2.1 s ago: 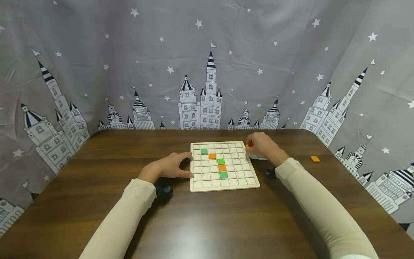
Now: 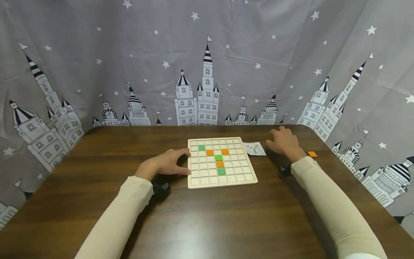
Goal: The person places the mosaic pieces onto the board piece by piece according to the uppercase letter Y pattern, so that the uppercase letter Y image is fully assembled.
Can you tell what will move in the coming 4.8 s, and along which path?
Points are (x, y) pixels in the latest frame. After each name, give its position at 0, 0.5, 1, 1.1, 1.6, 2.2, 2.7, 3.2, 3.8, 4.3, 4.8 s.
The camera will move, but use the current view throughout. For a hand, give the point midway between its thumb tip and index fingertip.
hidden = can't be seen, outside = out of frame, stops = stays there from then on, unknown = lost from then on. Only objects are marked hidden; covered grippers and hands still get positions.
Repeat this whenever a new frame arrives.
orange square mosaic tile: (312, 154) (312, 156) (312, 157) (308, 156) (274, 150) (234, 143) (230, 145) stops
right hand: (260, 137) (292, 151) (305, 158) (302, 158) (282, 152) (227, 144) (222, 149) stops

